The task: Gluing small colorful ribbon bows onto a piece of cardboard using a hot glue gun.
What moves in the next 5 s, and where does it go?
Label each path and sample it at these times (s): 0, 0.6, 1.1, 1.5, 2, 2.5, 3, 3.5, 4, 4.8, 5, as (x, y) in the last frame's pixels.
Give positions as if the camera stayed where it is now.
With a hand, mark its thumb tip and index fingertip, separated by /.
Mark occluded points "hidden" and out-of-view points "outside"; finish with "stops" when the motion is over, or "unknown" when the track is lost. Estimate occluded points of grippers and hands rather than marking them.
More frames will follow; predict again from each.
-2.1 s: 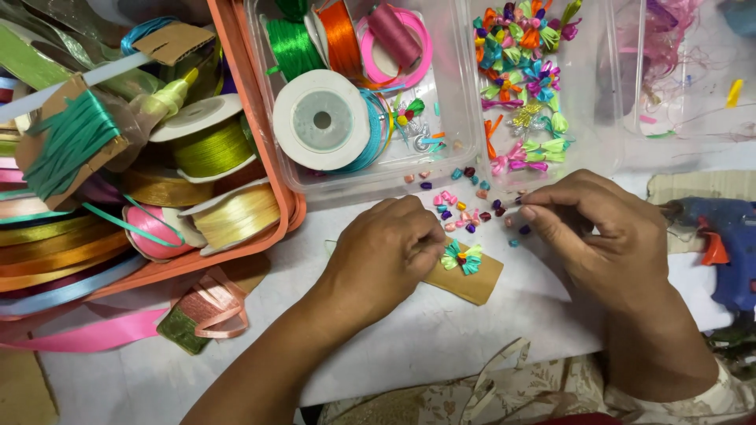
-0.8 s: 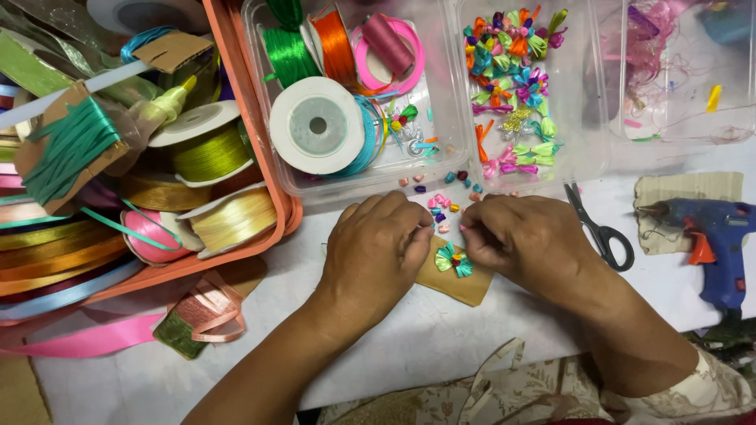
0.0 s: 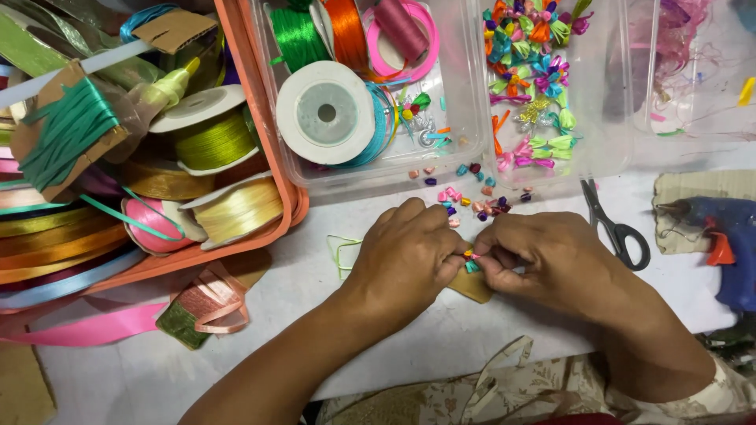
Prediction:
teal and yellow layered ribbon bow: (470, 260) (469, 260) (468, 262) (468, 263) (472, 258) (469, 260) (473, 243) (475, 235) (469, 238) (479, 240) (480, 233)
tiny pink ribbon bead: (475, 256) (472, 258) (469, 259) (470, 261) (471, 258) (471, 260) (482, 251) (481, 240) (482, 242) (484, 243) (488, 237)
left hand: (460, 258)/(456, 260) (460, 260)/(460, 257) (458, 251)/(447, 265) (460, 248)/(446, 263) (453, 258)/(450, 254) (454, 243)/(454, 239) (481, 258)/(478, 207) (476, 247)/(464, 193) (476, 248)/(463, 205) (480, 253)/(473, 177) (478, 241)/(468, 174)
right hand: (485, 263)/(485, 257) (490, 261)/(483, 261) (481, 257)/(484, 256) (481, 257)/(483, 257) (498, 251)/(483, 237) (497, 249)/(495, 256) (500, 235)/(504, 243) (494, 246)/(492, 242) (482, 246)/(480, 241) (503, 240)/(490, 213) (501, 232)/(491, 225)

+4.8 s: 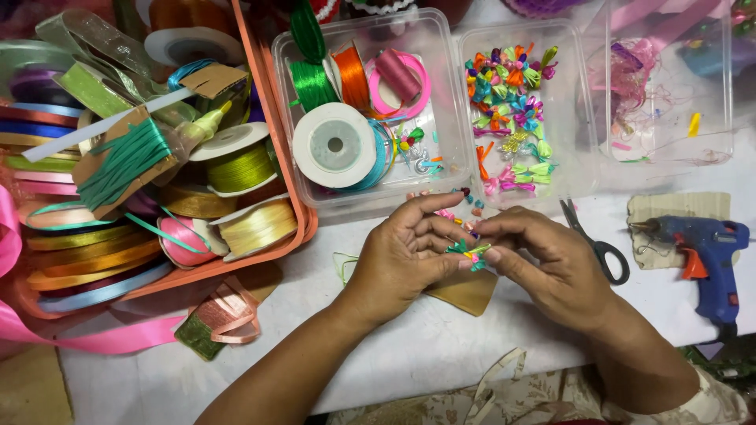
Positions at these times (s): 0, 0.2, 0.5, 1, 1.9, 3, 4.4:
teal and yellow layered ribbon bow: (470, 254) (471, 248) (482, 221) (579, 71) (541, 67) stops
tiny pink ribbon bead: (475, 257) (478, 252) (498, 226) (587, 78) hidden hidden hidden
magenta ribbon bow: (516, 185) (516, 185) (516, 185) (516, 185) (516, 185) (516, 185) (468, 268)
left hand: (471, 266)/(463, 199) (468, 255)/(459, 196) (452, 234)/(447, 203) (451, 236)/(453, 215) (438, 222)/(440, 210) (441, 229)/(445, 220) (478, 306)/(478, 262)
right hand: (492, 254)/(479, 231) (489, 247)/(481, 241) (509, 227)/(506, 217) (593, 77)/(605, 71) (577, 61)/(585, 58) (516, 137)/(516, 124) (506, 269)/(513, 268)

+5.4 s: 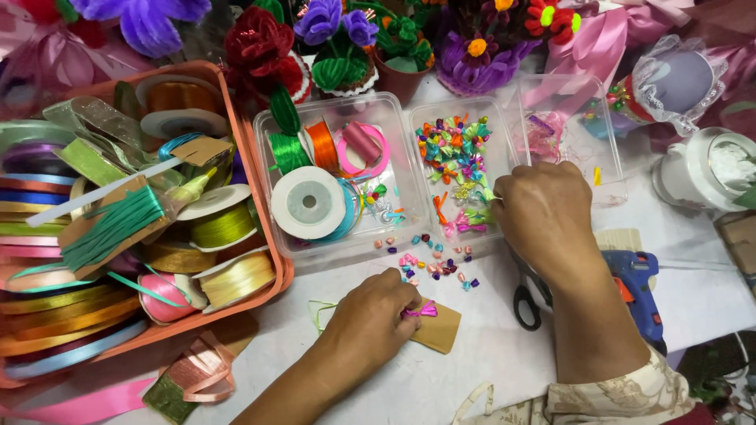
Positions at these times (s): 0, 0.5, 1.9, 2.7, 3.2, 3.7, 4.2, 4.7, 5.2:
teal ribbon bow: hidden hidden (485, 241) (416, 307) (498, 219) (490, 196) stops
light green ribbon bow: hidden hidden (480, 216) (480, 216) (480, 216) (480, 216) (480, 224) (481, 233) (481, 244)
left hand: (417, 321)/(411, 313) (415, 318)/(414, 308) (409, 311)/(403, 316) (402, 315)/(395, 327) (404, 319)/(393, 326) (406, 320)/(395, 326) stops
right hand: (503, 201)/(513, 207) (483, 203)/(490, 212) (492, 242)/(493, 240) (421, 309)/(437, 312) (511, 226)/(516, 235) (512, 194)/(501, 192) (486, 210)/(496, 217) (494, 209)/(504, 213) (498, 255)/(496, 251)

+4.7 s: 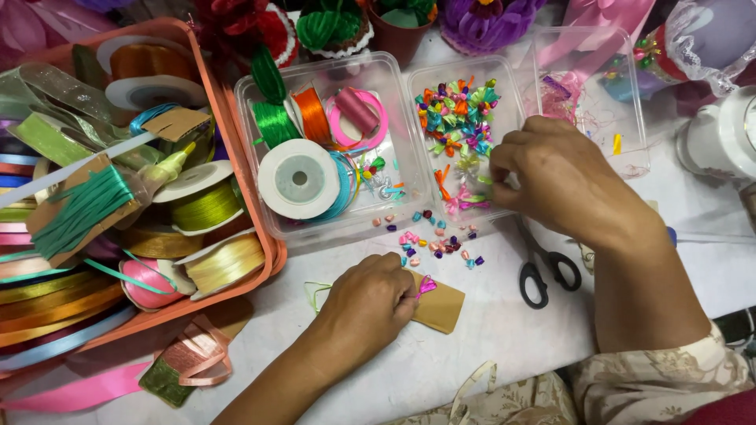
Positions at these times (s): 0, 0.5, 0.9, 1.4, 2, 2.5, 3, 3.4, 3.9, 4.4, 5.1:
magenta ribbon bow: (425, 286) (425, 285) (421, 288) (421, 288) (422, 287) (421, 287) (412, 294) (419, 295) (416, 297) (405, 290) (408, 296)
light green ribbon bow: (489, 209) (489, 220) (420, 282) (416, 289) (445, 277) (450, 281) stops
left hand: (409, 299)/(398, 305) (410, 298)/(401, 301) (407, 293)/(398, 307) (405, 296)/(400, 297) (398, 293)/(403, 297) (406, 286)/(394, 298) (399, 298)/(400, 294) (415, 298)/(402, 301) (403, 291)/(387, 301) (384, 281)/(383, 286) (389, 269)/(385, 274)
right hand: (503, 181)/(513, 186) (506, 232)/(504, 228) (429, 297)/(427, 292) (430, 295)/(430, 291) (459, 291)/(465, 284) (519, 294)/(521, 285) (429, 294)/(425, 281) (432, 297)/(441, 295) (424, 296)/(431, 285) (415, 297)/(419, 294) (410, 284)/(408, 275)

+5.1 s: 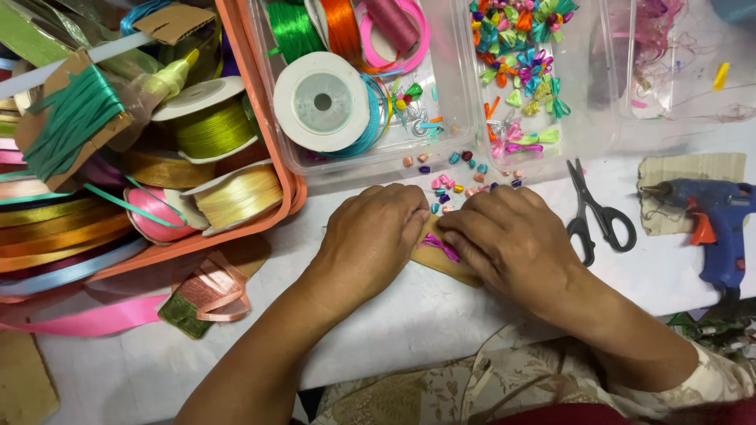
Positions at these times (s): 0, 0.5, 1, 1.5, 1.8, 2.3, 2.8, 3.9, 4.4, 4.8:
magenta ribbon bow: (442, 247) (450, 240) (459, 237) (455, 223) (448, 230) (452, 238) (454, 239) (454, 237) (453, 231) (452, 229)
blue hot glue gun: (723, 209) (723, 209) (723, 209) (723, 209) (723, 209) (723, 209) (723, 209) (720, 216) outside (647, 275)
left hand: (422, 216)/(415, 221) (433, 243)/(440, 230) (454, 241)/(454, 243) (451, 236)/(449, 231) (440, 237)/(436, 224) (433, 234)/(426, 236) (431, 238)/(437, 233) (428, 233)/(428, 234) (434, 238)/(430, 236) (439, 246)/(431, 236)
right hand: (446, 234)/(444, 224) (449, 231)/(451, 231) (460, 223)/(453, 225) (470, 236)/(465, 219) (464, 235)/(460, 235) (473, 232)/(470, 223) (728, 232)/(752, 226) (691, 257)/(723, 236) (744, 268)/(741, 251) (627, 304)/(612, 268)

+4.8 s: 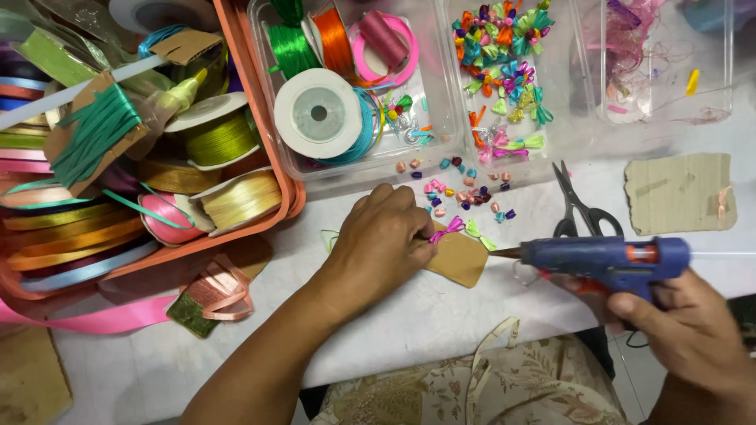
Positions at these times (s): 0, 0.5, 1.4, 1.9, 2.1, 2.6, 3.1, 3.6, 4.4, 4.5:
magenta ribbon bow: (446, 230) (454, 252) (445, 243) stops
blue hot glue gun: (614, 260) (550, 250) (501, 248) (496, 247) (490, 246) (493, 250) (497, 246) (492, 243) stops
left hand: (434, 247)/(426, 237) (421, 246)/(417, 258) (422, 245)/(413, 256) (422, 247)/(415, 255) stops
right hand: (618, 301)/(604, 267) (576, 290)/(569, 252) (542, 291)/(539, 259) (539, 291)/(541, 272) (538, 290)/(537, 258) (542, 292)/(541, 258) (548, 292)/(550, 256) (550, 295)/(549, 260) (545, 290)/(547, 256) (546, 289)/(547, 254)

